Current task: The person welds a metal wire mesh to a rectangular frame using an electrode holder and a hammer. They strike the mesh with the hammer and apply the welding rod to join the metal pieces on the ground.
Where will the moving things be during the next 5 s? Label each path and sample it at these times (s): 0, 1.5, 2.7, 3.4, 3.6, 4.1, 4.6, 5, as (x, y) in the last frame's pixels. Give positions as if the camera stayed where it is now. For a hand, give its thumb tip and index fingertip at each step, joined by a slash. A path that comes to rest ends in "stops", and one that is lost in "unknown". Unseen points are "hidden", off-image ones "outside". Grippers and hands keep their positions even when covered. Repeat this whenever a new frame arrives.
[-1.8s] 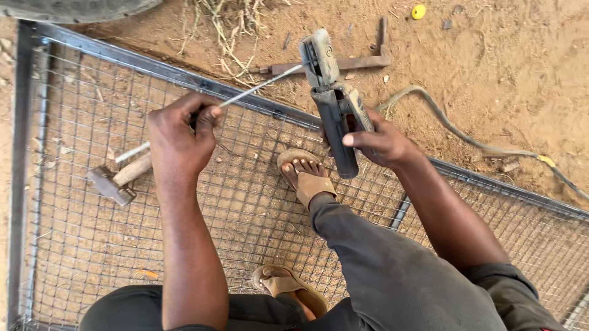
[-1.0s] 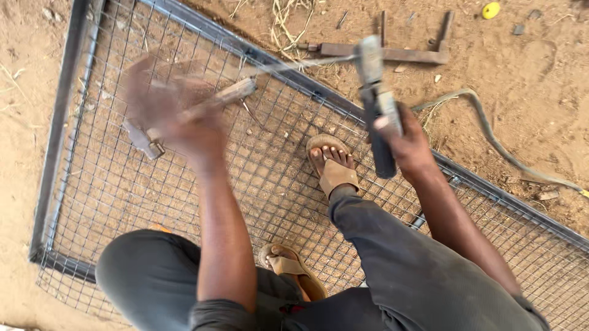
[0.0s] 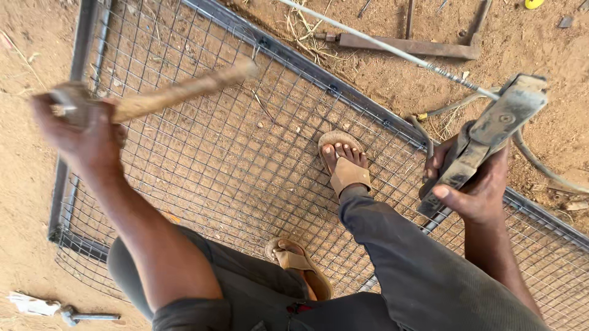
hammer with wooden handle: (138, 103) outside (163, 67) (160, 68) (163, 68) (160, 70) (160, 75) (157, 74)
welding electrode holder: (479, 145) (388, 113) (393, 125) (386, 133) (381, 136) (387, 137) (380, 134) (379, 133)
thin welding rod: (387, 48) (312, 59) (321, 57) (318, 74) (316, 74) (315, 75) (310, 73) (309, 73)
left hand: (103, 106)/(69, 93) outside (182, 76)/(151, 58) (177, 77)/(152, 60) (178, 77)/(151, 58) (181, 73)/(151, 51) (177, 80)/(149, 57) (177, 84)/(145, 56)
right hand: (434, 183)/(469, 133) (376, 152)/(398, 114) (367, 151)/(397, 117) (362, 166)/(395, 125) (362, 168)/(392, 120) (361, 171)/(394, 117) (361, 167)/(391, 122) (359, 167)/(391, 120)

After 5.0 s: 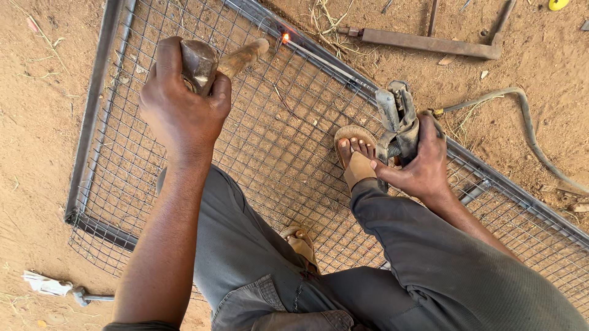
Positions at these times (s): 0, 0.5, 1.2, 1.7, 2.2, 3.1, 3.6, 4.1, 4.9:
hammer with wooden handle: (216, 63) (218, 68) (221, 70) (220, 72) (222, 73) (221, 73) (222, 73) (227, 83) (231, 107)
welding electrode holder: (399, 129) (375, 141) (369, 153) (365, 152) (364, 152) (366, 150) (428, 111) (408, 122) (419, 115)
thin welding rod: (332, 67) (317, 78) (316, 86) (315, 91) (316, 90) (314, 85) (353, 46) (333, 54) (342, 48)
left hand: (209, 73)/(184, 44) (210, 80)/(185, 54) (214, 82)/(190, 65) (215, 78)/(189, 56) (216, 82)/(187, 56) (218, 78)/(190, 58) (218, 78)/(189, 59) (223, 93)/(193, 76) (232, 129)/(211, 124)
right hand: (377, 161)/(410, 116) (376, 170)/(387, 140) (368, 178)/(385, 142) (364, 178)/(379, 139) (361, 178)/(378, 137) (360, 174)/(379, 138) (411, 110)/(425, 94) (383, 138)/(403, 105) (400, 123)/(416, 91)

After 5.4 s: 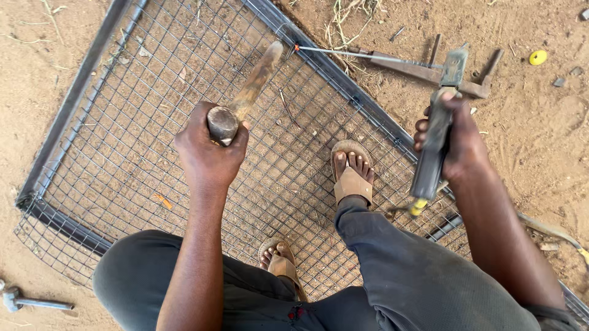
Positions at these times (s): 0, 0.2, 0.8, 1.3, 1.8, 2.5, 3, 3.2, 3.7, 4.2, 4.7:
hammer with wooden handle: (241, 103) (241, 101) (229, 99) (193, 21) outside outside outside outside outside outside outside
welding electrode holder: (439, 127) (362, 157) (489, 112) (400, 129) (392, 90) (391, 64) (385, 85) (363, 69) (354, 29) (332, 32) (344, 35)
thin welding rod: (368, 56) (305, 94) (468, 16) (326, 61) (314, 20) outside outside outside outside outside outside
left hand: (243, 123)/(222, 117) (237, 118)/(219, 111) (219, 112)/(201, 104) (180, 28)/(160, 9) outside outside (228, 4)/outside outside outside outside outside
right hand: (425, 110)/(431, 100) (373, 172)/(376, 155) (473, 132)/(475, 106) (376, 162)/(403, 116) (374, 119)/(397, 71) (365, 86)/(390, 56) (353, 106)/(387, 79) (335, 90)/(366, 66) (325, 48)/(360, 33) (311, 50)/(345, 34) (322, 52)/(355, 39)

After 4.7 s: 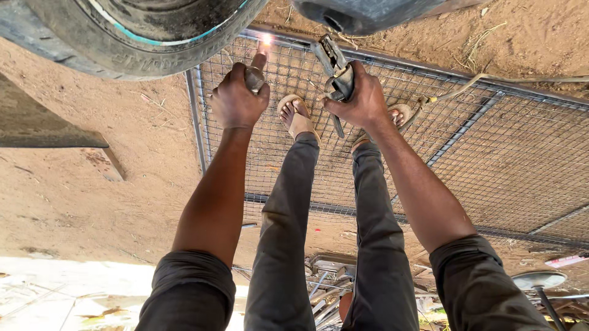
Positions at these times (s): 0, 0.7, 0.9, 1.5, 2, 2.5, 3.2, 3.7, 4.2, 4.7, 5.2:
hammer with wooden handle: (257, 71) (257, 74) (257, 74) (259, 74) (260, 72) (259, 73) (260, 73) (258, 78) (258, 80) (257, 82) (231, 103)
welding electrode holder: (338, 79) (362, 78) (356, 78) (346, 77) (352, 72) (348, 70) (338, 76) (323, 94) (323, 98) (346, 104) (343, 113)
thin welding rod: (291, 43) (308, 33) (304, 38) (298, 41) (301, 40) (302, 40) (292, 44) (284, 59) (280, 63) (298, 56) (293, 71)
left hand: (259, 81)/(247, 79) (261, 80)/(248, 77) (260, 81)/(248, 77) (263, 80)/(249, 76) (266, 78)/(252, 74) (263, 79)/(250, 72) (266, 81)/(252, 76) (268, 86)/(250, 82) (264, 87)/(252, 83) (263, 90)/(248, 84) (232, 113)/(224, 109)
right hand: (329, 103)/(346, 73) (345, 78)/(353, 67) (339, 86)/(350, 69) (331, 97)/(349, 69) (334, 90)/(350, 64) (332, 89)/(347, 64) (325, 97)/(342, 66) (317, 118)/(333, 83) (321, 121)/(331, 85) (335, 123)/(351, 96) (328, 134)/(343, 107)

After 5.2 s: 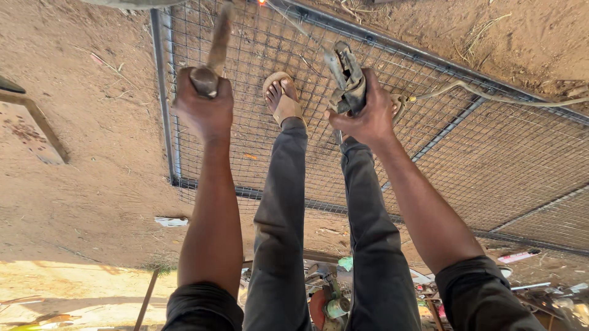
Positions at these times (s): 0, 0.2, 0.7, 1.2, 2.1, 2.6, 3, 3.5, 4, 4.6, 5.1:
hammer with wooden handle: (213, 63) (185, 55) (190, 39) (201, 40) (187, 29) (188, 28) (190, 28) (192, 27) (191, 26) (191, 25) (195, 27)
welding electrode holder: (351, 86) (350, 79) (338, 69) (314, 54) (311, 29) (313, 26) (312, 26) (310, 28) (309, 27) (289, 34) (301, 70)
thin welding rod: (296, 27) (302, 26) (286, 15) (254, 0) outside outside outside outside outside outside (250, 10)
left hand: (214, 76)/(203, 69) (186, 65)/(178, 60) (192, 47)/(183, 44) (201, 50)/(192, 44) (185, 42)/(174, 39) (186, 40)/(177, 39) (191, 42)/(179, 38) (194, 40)/(181, 35) (192, 39)/(178, 33) (193, 35)/(159, 7) (199, 40)/(185, 36)
right hand: (331, 111)/(352, 78) (332, 104)/(350, 72) (320, 100)/(338, 54) (305, 79)/(324, 34) (299, 58)/(313, 21) (299, 55)/(313, 14) (299, 54)/(312, 14) (297, 60)/(311, 18) (298, 56)/(311, 13) (290, 67)/(300, 19) (303, 101)/(314, 57)

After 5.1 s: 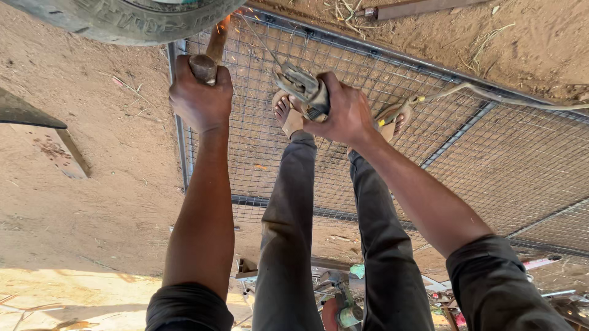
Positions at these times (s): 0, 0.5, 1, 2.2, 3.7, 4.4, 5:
hammer with wooden handle: (210, 57) (220, 77) (199, 93) hidden (163, 77) (162, 71) (159, 71)
welding electrode holder: (308, 92) (324, 122) (340, 127) (270, 130) (230, 85) (222, 83) (220, 82)
thin welding rod: (260, 40) (284, 74) (290, 72) hidden hidden hidden hidden
left hand: (213, 68)/(200, 66) (228, 91)/(218, 90) (200, 100)/(189, 97) (175, 79)/(164, 91) (174, 84)/(148, 76) (170, 78)/(150, 73) (169, 81)/(148, 74)
right hand: (311, 120)/(320, 79) (312, 145)/(331, 111) (326, 145)/(344, 117) (250, 137)/(264, 123) (220, 101)/(234, 77) (215, 103)/(228, 78) (215, 103)/(228, 76)

